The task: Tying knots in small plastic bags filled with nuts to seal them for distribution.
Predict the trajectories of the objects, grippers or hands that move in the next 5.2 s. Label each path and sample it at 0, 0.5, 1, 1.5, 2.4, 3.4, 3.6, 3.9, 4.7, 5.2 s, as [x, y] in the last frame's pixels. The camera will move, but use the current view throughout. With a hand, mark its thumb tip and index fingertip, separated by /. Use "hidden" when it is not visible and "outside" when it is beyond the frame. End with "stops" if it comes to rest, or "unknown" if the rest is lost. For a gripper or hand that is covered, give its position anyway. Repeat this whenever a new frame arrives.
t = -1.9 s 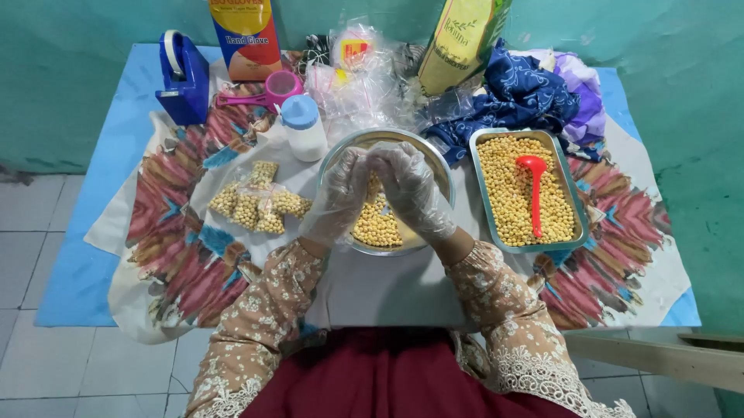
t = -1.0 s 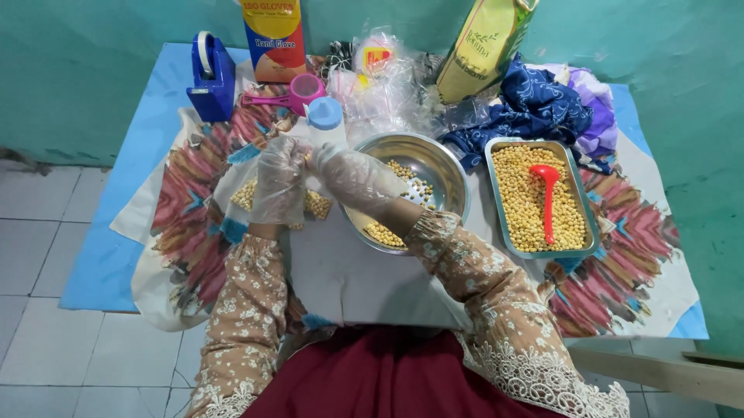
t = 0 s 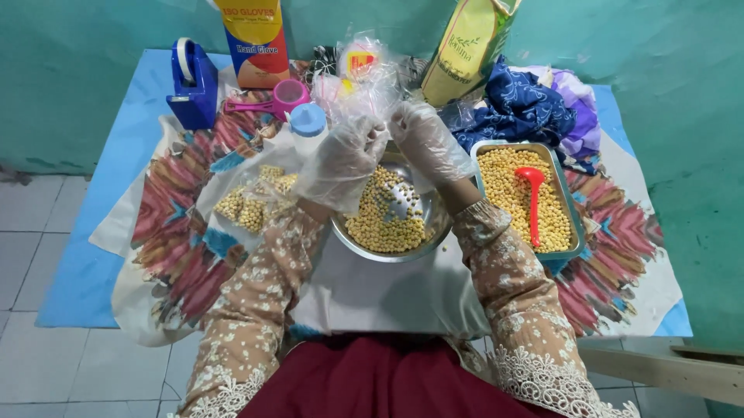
small clear plastic bag: hidden [404, 112] [397, 117] [376, 157] [383, 161] [376, 162] [376, 162] [373, 167] [378, 164] [380, 163]
left hand: [382, 141]/[380, 133] [403, 119]/[392, 105] [391, 108]/[386, 98] [380, 156]/[379, 160] [377, 191]/[375, 168] [370, 168]/[372, 156] [375, 168]/[374, 155] [379, 172]/[381, 162] [374, 178]/[382, 162] [363, 183]/[373, 166]
right hand: [385, 127]/[390, 121] [407, 97]/[413, 92] [403, 98]/[399, 94] [381, 144]/[377, 139] [400, 146]/[399, 144] [377, 157]/[386, 141] [376, 161]/[384, 145] [364, 169]/[369, 164] [387, 154]/[388, 153] [395, 150]/[396, 151]

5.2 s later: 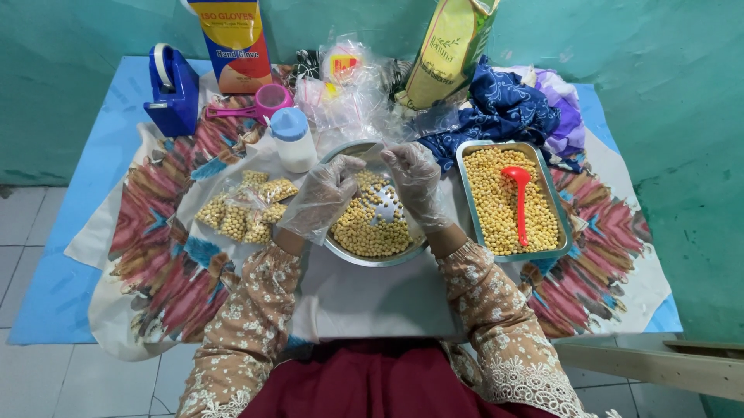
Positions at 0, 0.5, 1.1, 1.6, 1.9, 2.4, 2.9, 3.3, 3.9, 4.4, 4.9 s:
small clear plastic bag: [371, 165] [362, 170] [358, 178] [358, 178] [358, 178] [357, 177] [360, 169] [349, 171] [354, 175] [360, 183] [362, 190]
left hand: [354, 186]/[364, 168] [375, 192]/[366, 145] [390, 196]/[377, 147] [389, 199]/[377, 149] [384, 200]/[376, 153] [383, 195]/[381, 154] [376, 182]/[365, 151] [376, 179]/[364, 149] [380, 188]/[372, 154] [387, 200]/[385, 169] [388, 207]/[388, 178]
right hand: [385, 152]/[387, 153] [366, 164]/[369, 161] [366, 181]/[360, 178] [370, 180]/[360, 177] [372, 177]/[357, 170] [362, 178]/[360, 170] [370, 170]/[370, 154] [352, 245]/[352, 196] [364, 238]/[363, 230] [388, 196]/[384, 187] [370, 193]/[363, 184]

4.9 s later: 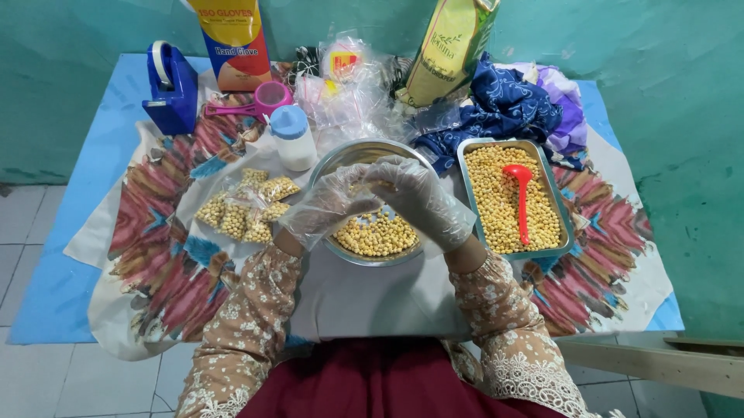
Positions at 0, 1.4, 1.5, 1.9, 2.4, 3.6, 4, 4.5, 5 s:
small clear plastic bag: [360, 186] [352, 172] [353, 172] [356, 174] [361, 182] [362, 189] [359, 188] [348, 169] [346, 169]
left hand: [386, 203]/[387, 174] [377, 175]/[372, 152] [377, 176]/[373, 154] [383, 182]/[377, 159] [383, 195]/[377, 166] [395, 201]/[391, 177] [384, 198]/[377, 178] [370, 170]/[356, 144] [367, 167]/[353, 144]
right hand: [369, 189]/[362, 180] [372, 250]/[370, 226] [373, 250]/[365, 230] [375, 236]/[360, 236] [389, 182]/[384, 176] [374, 190]/[362, 183] [371, 186]/[362, 178] [367, 217]/[362, 184] [357, 243]/[348, 219]

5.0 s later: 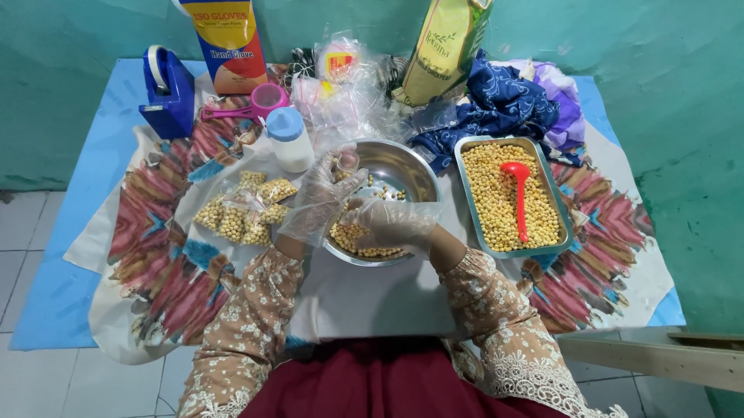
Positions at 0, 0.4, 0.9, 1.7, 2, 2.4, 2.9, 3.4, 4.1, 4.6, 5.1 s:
small clear plastic bag: [343, 170] [344, 169] [349, 170] [361, 188] [361, 189] [360, 188] [359, 183] [351, 171] [353, 174] [355, 177] [365, 190]
left hand: [364, 168]/[350, 144] [366, 172]/[353, 147] [370, 180]/[356, 148] [385, 207]/[379, 184] [383, 210]/[381, 185] [397, 208]/[396, 177] [384, 200]/[374, 176] [371, 175]/[356, 147] [373, 182]/[360, 152] [376, 191]/[366, 159] [390, 207]/[385, 183]
right hand: [356, 243]/[346, 220] [370, 240]/[359, 231] [370, 230]/[365, 229] [376, 183]/[368, 179] [371, 191]/[362, 187] [370, 188]/[361, 183] [376, 182]/[367, 173] [368, 240]/[373, 216] [369, 242]/[357, 241] [387, 188]/[386, 188] [374, 184]/[364, 181]

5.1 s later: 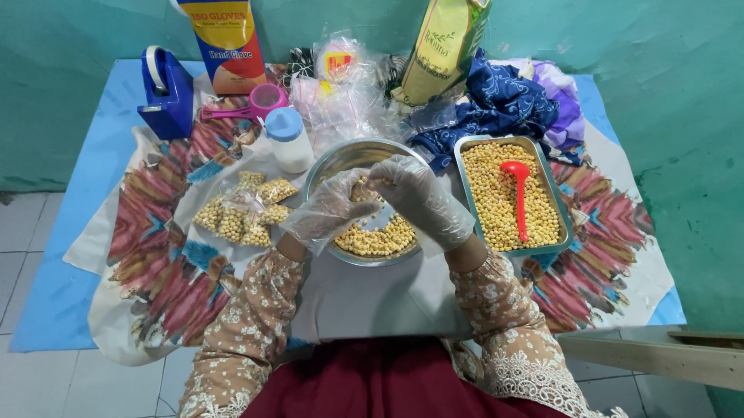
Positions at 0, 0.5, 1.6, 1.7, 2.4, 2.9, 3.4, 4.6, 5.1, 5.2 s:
small clear plastic bag: [364, 189] [364, 190] [355, 174] [355, 174] [357, 177] [364, 189] [362, 190] [351, 167] [355, 173] [356, 173]
left hand: [390, 206]/[384, 182] [391, 204]/[388, 169] [377, 181]/[366, 157] [378, 181]/[366, 158] [379, 186]/[368, 164] [392, 205]/[388, 178] [395, 199]/[390, 174] [375, 174]/[365, 153] [379, 181]/[366, 161] [381, 185]/[368, 164]
right hand: [373, 183]/[364, 180] [374, 179]/[363, 171] [375, 248]/[359, 239] [369, 247]/[357, 237] [385, 198]/[380, 197] [373, 182]/[364, 178] [367, 183]/[359, 178] [382, 249]/[368, 240] [375, 236]/[370, 238] [374, 232]/[375, 233]

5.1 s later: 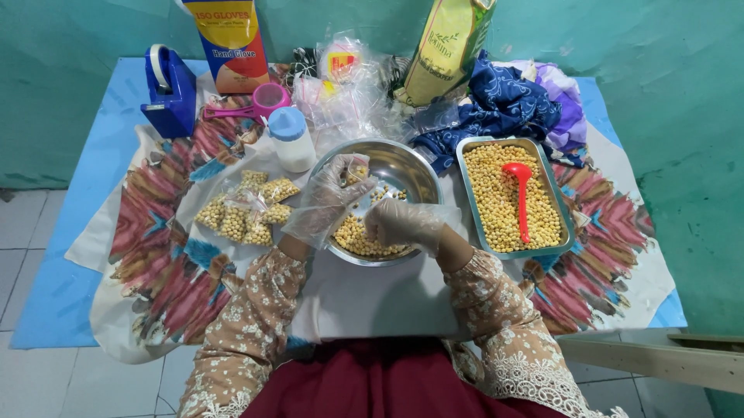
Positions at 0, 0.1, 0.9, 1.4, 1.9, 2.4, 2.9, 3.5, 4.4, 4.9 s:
small clear plastic bag: [356, 173] [356, 173] [365, 188] [367, 188] [369, 188] [361, 182] [358, 178] [365, 181] [368, 192] [365, 194]
left hand: [379, 181]/[366, 161] [382, 185]/[368, 164] [389, 203]/[383, 177] [399, 203]/[395, 171] [393, 204]/[387, 180] [381, 192]/[375, 173] [384, 191]/[369, 167] [397, 191]/[387, 165] [370, 160]/[374, 162] [364, 166]/[366, 186]
right hand: [375, 236]/[370, 238] [374, 232]/[375, 233] [376, 182]/[366, 175] [379, 178]/[365, 172] [386, 175]/[368, 169] [363, 185]/[361, 176] [376, 177]/[370, 180] [376, 177]/[375, 176] [364, 167]/[363, 168] [362, 174]/[364, 159]

